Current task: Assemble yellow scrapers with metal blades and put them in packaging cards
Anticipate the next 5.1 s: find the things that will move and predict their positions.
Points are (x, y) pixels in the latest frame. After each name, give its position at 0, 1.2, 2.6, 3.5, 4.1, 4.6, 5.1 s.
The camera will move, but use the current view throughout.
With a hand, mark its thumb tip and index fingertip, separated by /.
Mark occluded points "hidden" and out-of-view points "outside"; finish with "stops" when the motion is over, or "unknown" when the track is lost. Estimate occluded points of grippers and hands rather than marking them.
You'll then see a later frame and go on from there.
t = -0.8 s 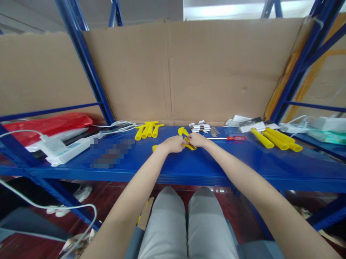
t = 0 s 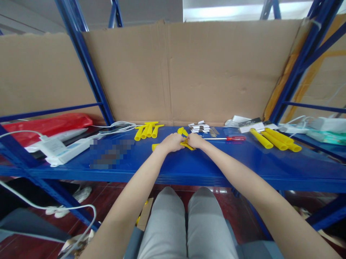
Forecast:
left hand: (183, 146)/(185, 144) (182, 146)/(186, 144) (183, 142)/(191, 140) (184, 146)/(191, 143) stops
right hand: (187, 141)/(187, 144) (190, 143)/(183, 143) (195, 136)/(194, 136) (203, 136)/(201, 136) (204, 135)/(202, 137) (194, 137)/(190, 138) (197, 137)/(189, 139)

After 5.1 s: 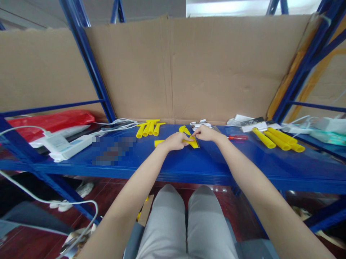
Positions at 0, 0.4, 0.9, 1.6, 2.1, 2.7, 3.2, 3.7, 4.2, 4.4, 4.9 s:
yellow scraper handle: (175, 142) (175, 142) (174, 142) (174, 144) (173, 141) (174, 128) (179, 144) (179, 147) stops
yellow clamp plate: (194, 142) (194, 141) (193, 140) (193, 141) (192, 138) (181, 109) hidden hidden hidden hidden hidden
left hand: (186, 144)/(194, 141) (185, 143)/(194, 140) (185, 142)/(193, 140) (187, 143)/(193, 137) (186, 140)/(191, 132) (183, 115)/(184, 116) (187, 133)/(188, 130) (189, 138)/(191, 135) stops
right hand: (198, 135)/(191, 137) (199, 136)/(190, 138) (190, 135)/(192, 137) (190, 139)/(190, 138) (191, 135)/(192, 134) (212, 128)/(209, 127) (210, 132)/(207, 132) (209, 132)/(207, 133) (208, 133)/(207, 132) (208, 133)/(207, 132) (205, 134)/(207, 133)

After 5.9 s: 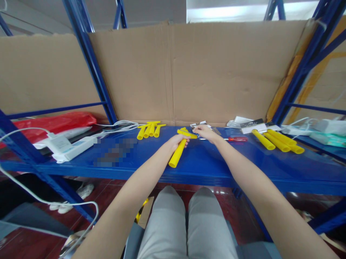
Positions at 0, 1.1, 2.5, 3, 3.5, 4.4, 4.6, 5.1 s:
right hand: (192, 130)/(195, 133) (190, 134)/(191, 133) (190, 135)/(191, 131) (190, 136)/(191, 131) (189, 136)/(189, 133) (196, 127)/(196, 127) (203, 124)/(202, 125) (226, 134)/(228, 136)

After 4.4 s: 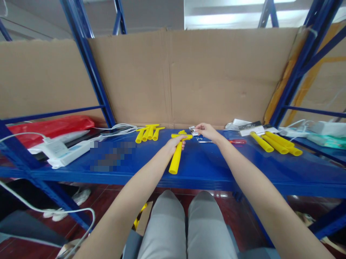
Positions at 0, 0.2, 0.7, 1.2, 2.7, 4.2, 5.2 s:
red-handled screwdriver: (229, 142) (229, 142) (229, 142) (227, 142) (220, 138) stops
right hand: (195, 130)/(194, 130) (202, 127)/(201, 127) (225, 137)/(227, 139) (223, 143)/(226, 143) (216, 138)/(218, 137) (216, 138)/(219, 137) (213, 137)/(216, 139)

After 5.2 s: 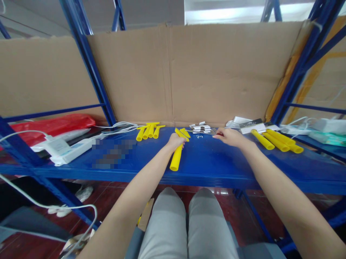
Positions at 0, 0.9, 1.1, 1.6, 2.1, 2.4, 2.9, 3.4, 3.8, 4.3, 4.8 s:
left hand: (186, 141)/(186, 140) (186, 140)/(185, 140) (186, 140)/(185, 139) (185, 140)/(185, 140) (187, 137)/(185, 138) (186, 138)/(184, 139) (185, 138)/(184, 139) (184, 138)/(185, 138) (183, 137)/(184, 137) (182, 137)/(182, 137) (179, 134)/(179, 137)
right hand: (213, 135)/(216, 136) (215, 140)/(222, 140) (215, 140)/(223, 140) (216, 139)/(223, 139) (217, 138)/(223, 138) (217, 138)/(223, 138) (216, 138)/(223, 138) (217, 137)/(222, 138) (218, 135)/(218, 135) (215, 133)/(216, 132) (212, 134)/(216, 133)

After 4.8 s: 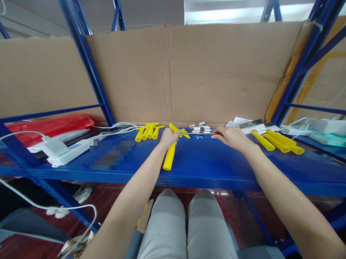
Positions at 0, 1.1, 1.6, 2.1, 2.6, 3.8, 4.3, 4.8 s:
red-handled screwdriver: (214, 133) (210, 138) stops

